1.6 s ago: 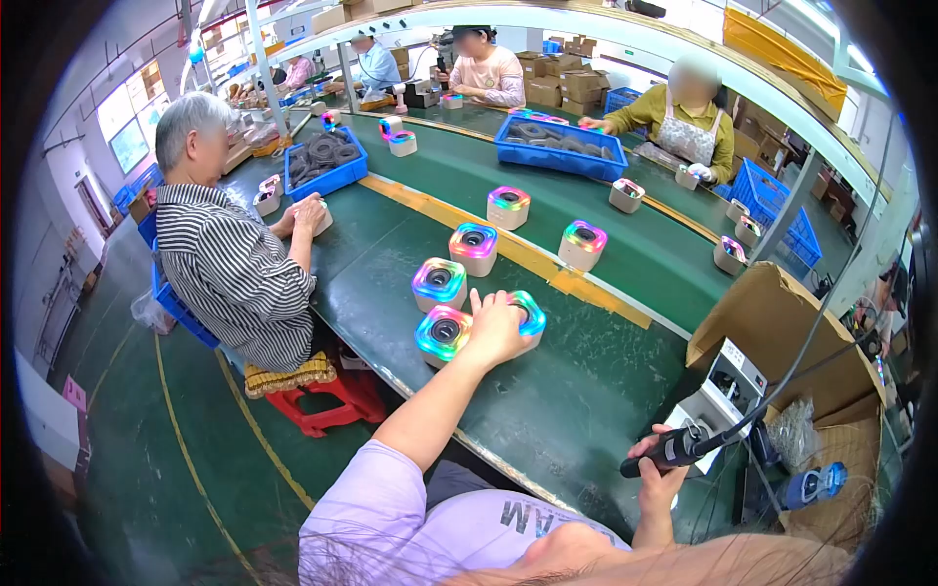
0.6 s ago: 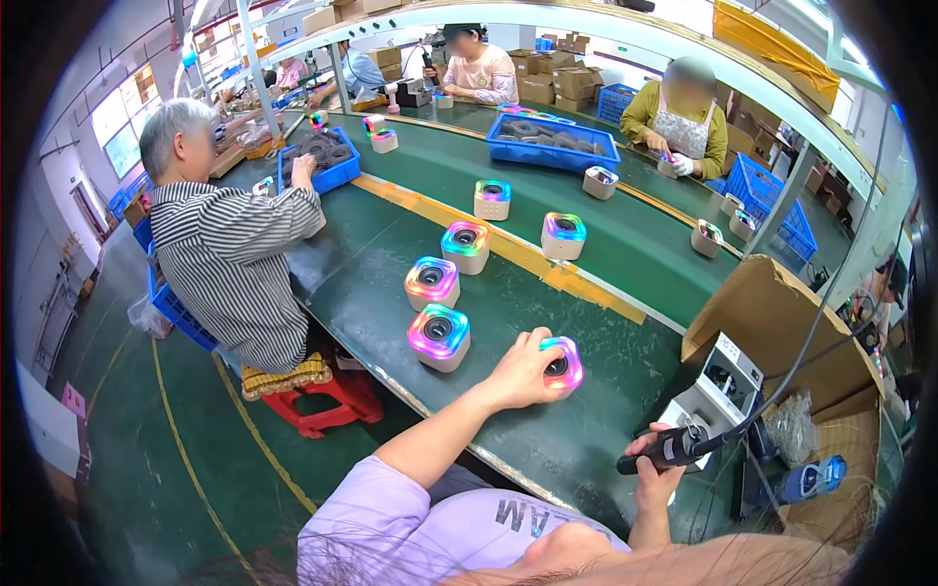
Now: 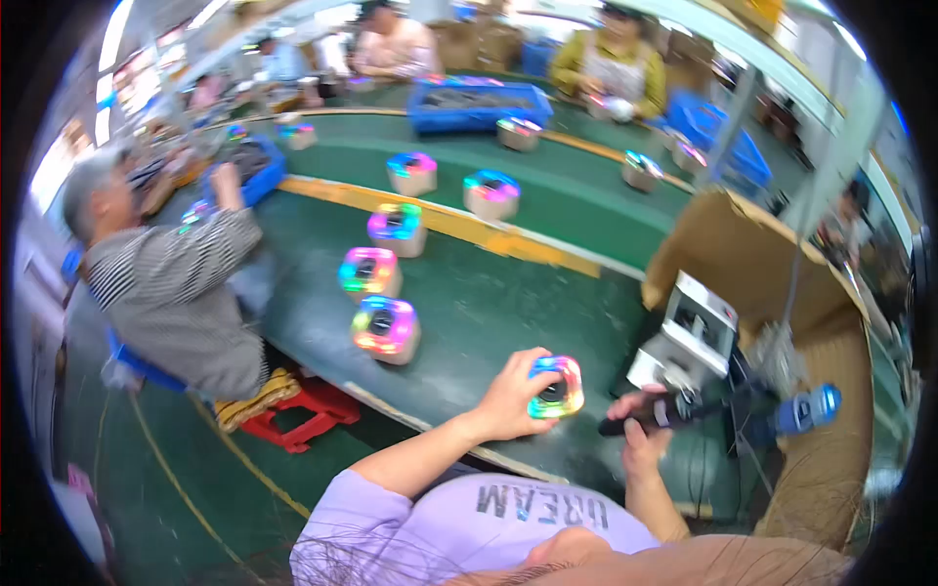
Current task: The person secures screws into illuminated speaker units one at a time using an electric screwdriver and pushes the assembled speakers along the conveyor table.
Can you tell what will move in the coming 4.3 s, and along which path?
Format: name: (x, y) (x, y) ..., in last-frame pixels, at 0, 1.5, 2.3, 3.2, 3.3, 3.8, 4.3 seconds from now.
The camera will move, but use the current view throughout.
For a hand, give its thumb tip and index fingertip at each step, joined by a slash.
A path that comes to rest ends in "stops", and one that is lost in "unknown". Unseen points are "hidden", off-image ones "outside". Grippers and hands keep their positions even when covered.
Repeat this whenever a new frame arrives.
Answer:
black electric screwdriver: (663, 410) (695, 349) (729, 341) (729, 384) (746, 381) (746, 377) (709, 393)
rainbow-lit cube speaker: (553, 387) (598, 421) (596, 411) stops
left hand: (553, 417)/(558, 376) (587, 450)/(588, 426) stops
right hand: (626, 423)/(646, 384) (681, 370)/(667, 337) (726, 344)/(718, 326) (745, 402)/(728, 355) (760, 393)/(752, 343) (763, 394)/(744, 352) (716, 416)/(700, 371)

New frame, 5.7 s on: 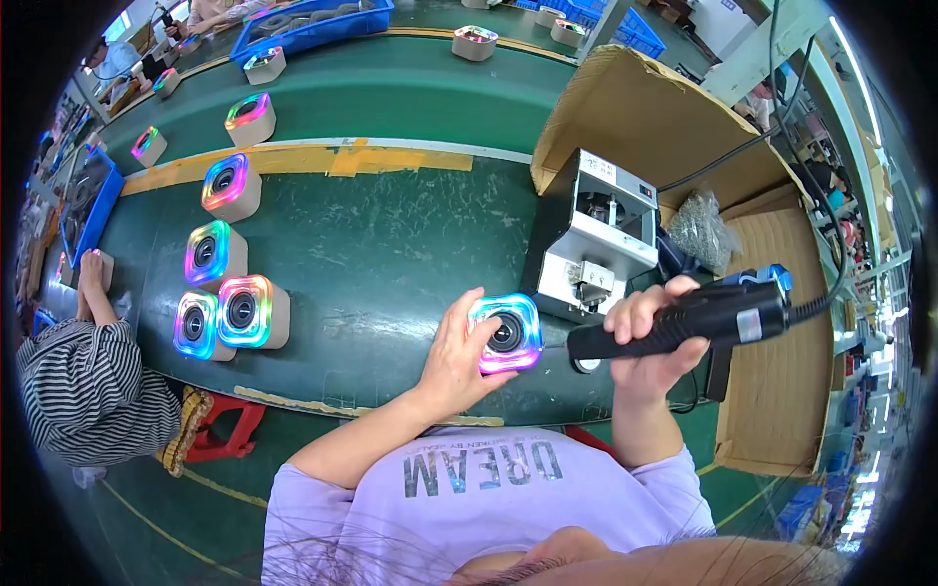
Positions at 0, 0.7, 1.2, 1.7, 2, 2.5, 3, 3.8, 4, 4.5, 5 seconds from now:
black electric screwdriver: (683, 321) (758, 278) (687, 264) (679, 334) (663, 338) (658, 334) (649, 327) (599, 341) (596, 341) (667, 334) (682, 262)
rainbow-lit cube speaker: (504, 333) (508, 332) (508, 334) (510, 332) (512, 330) (509, 328) (510, 330) (355, 118) stops
rainbow-lit cube speaker: (252, 312) (252, 312) (252, 312) (252, 312) (252, 312) (252, 312) (252, 312) (252, 312) (248, 307) (372, 324) (519, 352)
left hand: (508, 373)/(500, 324) (510, 373)/(502, 321) (508, 373)/(501, 322) (508, 374)/(502, 320) (508, 375)/(503, 320) (506, 374)/(502, 321) (509, 372)/(500, 321) (361, 263)/(338, 228) (276, 306)/(247, 304) (393, 360)/(374, 335) (514, 393)/(520, 348)
right hand: (710, 353)/(671, 280) (730, 264)/(764, 209) (689, 272)/(675, 234) (703, 364)/(670, 289) (681, 371)/(653, 299) (679, 368)/(648, 301) (632, 367)/(604, 300) (576, 370)/(567, 311) (573, 373)/(561, 314) (670, 359)/(645, 299) (683, 278)/(660, 234)

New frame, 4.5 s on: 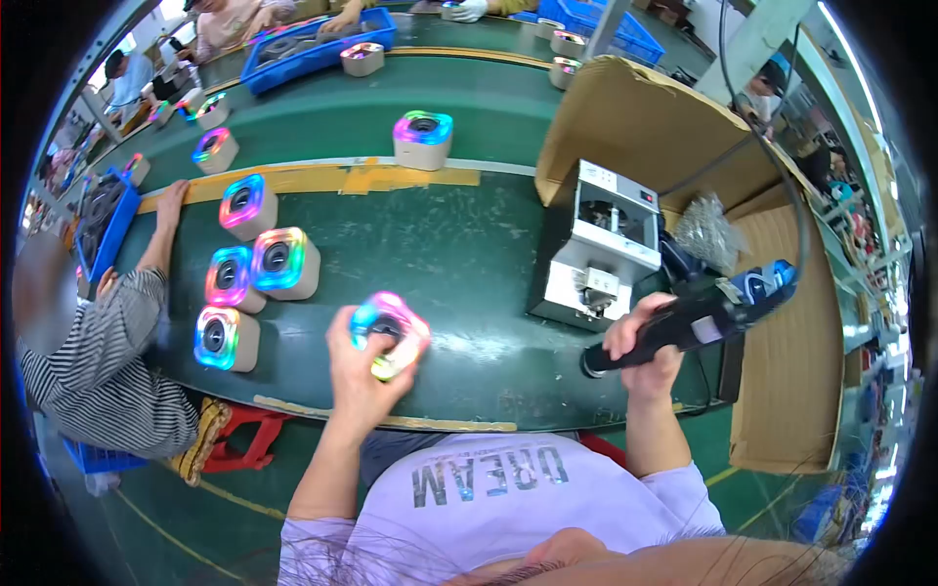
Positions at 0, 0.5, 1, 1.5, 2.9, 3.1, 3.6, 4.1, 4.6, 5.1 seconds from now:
black electric screwdriver: (667, 331) (678, 260) (650, 274) (642, 266) (734, 256) (734, 283) (680, 290) (743, 327) (696, 264) (683, 328)
rainbow-lit cube speaker: (387, 334) (529, 358) (529, 358) (527, 357) (524, 349) stops
left hand: (407, 367)/(388, 343) (524, 397)/(528, 353) (522, 396)/(518, 368) stops
right hand: (671, 355)/(645, 299) (677, 275)/(656, 235) (653, 303)/(615, 247) (636, 299)/(596, 252) (699, 250)/(739, 197) (751, 303)/(741, 226) (697, 303)/(665, 259) (729, 361)/(760, 269) (701, 272)/(686, 230) (708, 357)/(675, 284)

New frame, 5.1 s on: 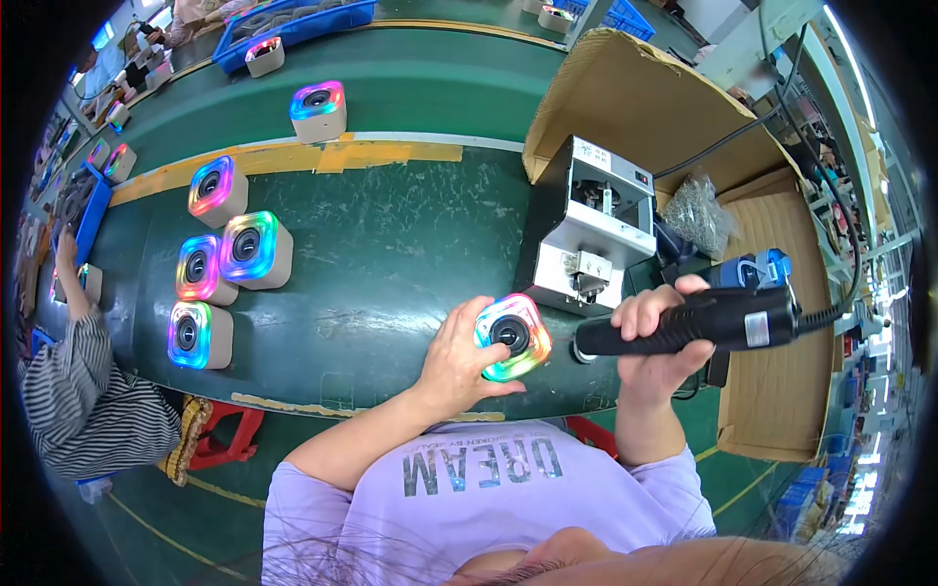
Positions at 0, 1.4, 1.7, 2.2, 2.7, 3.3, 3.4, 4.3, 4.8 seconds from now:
black electric screwdriver: (689, 324) (711, 300) (683, 249) (665, 348) (655, 361) (623, 327) (598, 336) (682, 246) (662, 277)
rainbow-lit cube speaker: (511, 337) (508, 335) (502, 331) (502, 330) (502, 329) (402, 143) stops
rainbow-lit cube speaker: (198, 335) (198, 335) (198, 335) (198, 335) (198, 335) (198, 335) (198, 335) (525, 354) (522, 354)
left hand: (515, 386)/(502, 357) (503, 371)/(496, 350) (504, 374)/(499, 325) unknown
right hand: (715, 357)/(680, 276) (723, 320)/(703, 258) (679, 262)/(657, 222) (682, 392)/(652, 312) (632, 403)/(616, 332) (605, 355)/(599, 284) (571, 367)/(569, 299) (679, 266)/(656, 218) (654, 315)/(616, 251)

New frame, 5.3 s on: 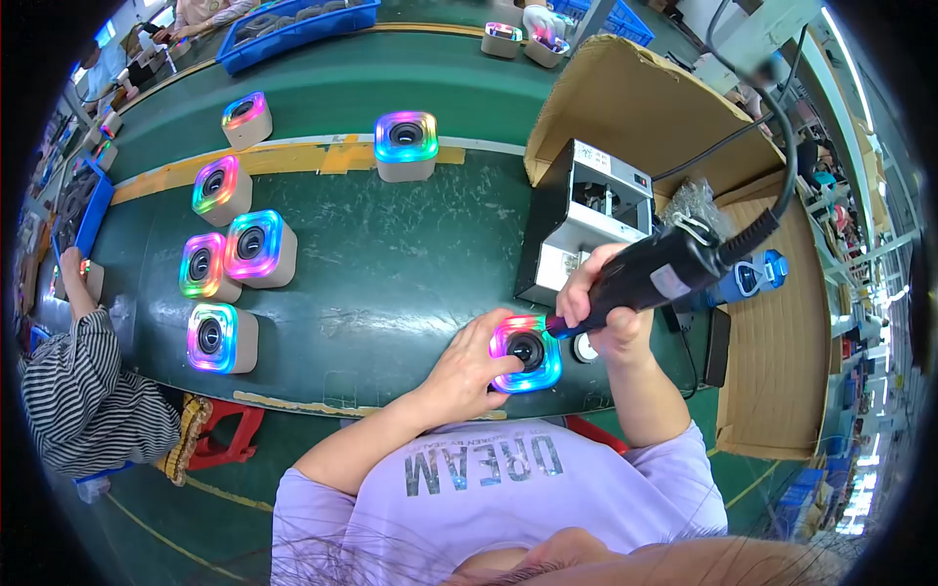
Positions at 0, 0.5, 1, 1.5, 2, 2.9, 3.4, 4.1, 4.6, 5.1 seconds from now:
black electric screwdriver: (645, 278) (669, 234) (660, 304) (661, 350) (655, 321) (679, 314) (643, 320) (582, 322) (618, 312) (678, 244)
rainbow-lit cube speaker: (525, 353) (508, 327) (506, 328) (506, 327) (507, 328) (498, 321) (497, 320) (394, 172) stops
rainbow-lit cube speaker: (259, 248) (259, 248) (259, 248) (259, 248) (259, 248) (259, 248) (259, 248) (259, 248) (297, 247) (526, 355)
left hand: (505, 389)/(517, 370) (500, 371)/(502, 346) (500, 370)/(504, 345) (501, 369)/(504, 347) (502, 371)/(508, 345) (505, 361)/(494, 313) (503, 361)/(493, 329) (375, 227)/(357, 191) (315, 266)/(296, 249) (525, 398)/(520, 368)
right hand: (621, 323)/(590, 264) (664, 244)/(642, 213) (657, 342)/(626, 276) (650, 391)/(625, 319) (645, 358)/(615, 297) (707, 341)/(667, 270) (623, 363)/(594, 298) (560, 349)/(552, 290) (597, 338)/(576, 285) (675, 259)/(655, 217)

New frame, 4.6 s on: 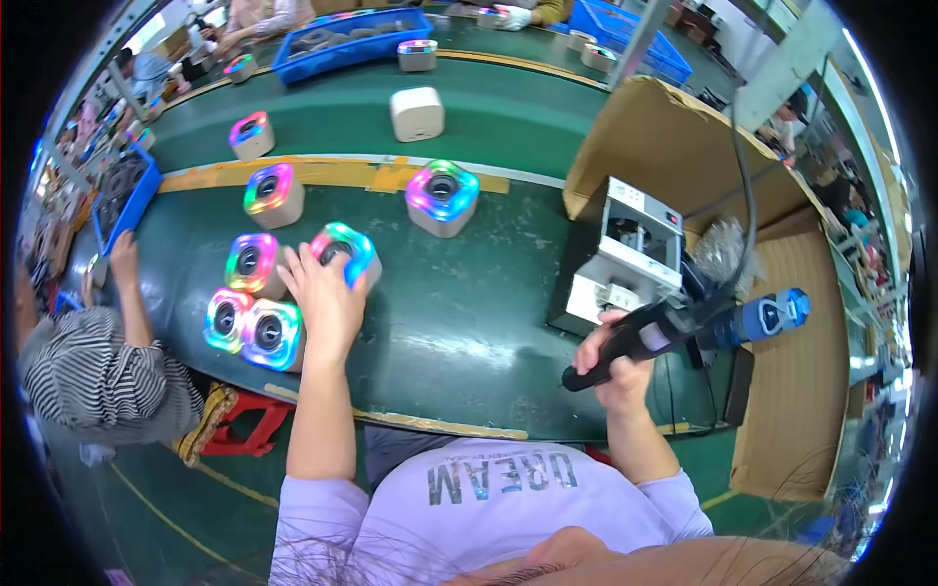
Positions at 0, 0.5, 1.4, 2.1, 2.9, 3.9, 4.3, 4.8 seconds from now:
black electric screwdriver: (639, 340) (698, 277) (679, 306) (702, 347) (715, 311) (667, 347) (676, 317) (602, 337)
rainbow-lit cube speaker: (344, 256) (552, 377) (550, 376) (543, 363) (543, 363) (531, 346) (503, 334) (471, 151)
left hand: (361, 276)/(344, 259) (547, 418)/(544, 389) (542, 420)/(540, 393) (538, 409)/(536, 376) (518, 400)/(524, 370) (530, 386)/(528, 346) (504, 376)/(494, 344) (416, 256)/(404, 210)
right hand: (618, 362)/(602, 314) (692, 291)/(678, 252) (669, 340)/(635, 284) (719, 376)/(687, 311) (724, 330)/(702, 272) (655, 384)/(639, 325) (682, 337)/(650, 292) (582, 361)/(578, 313)

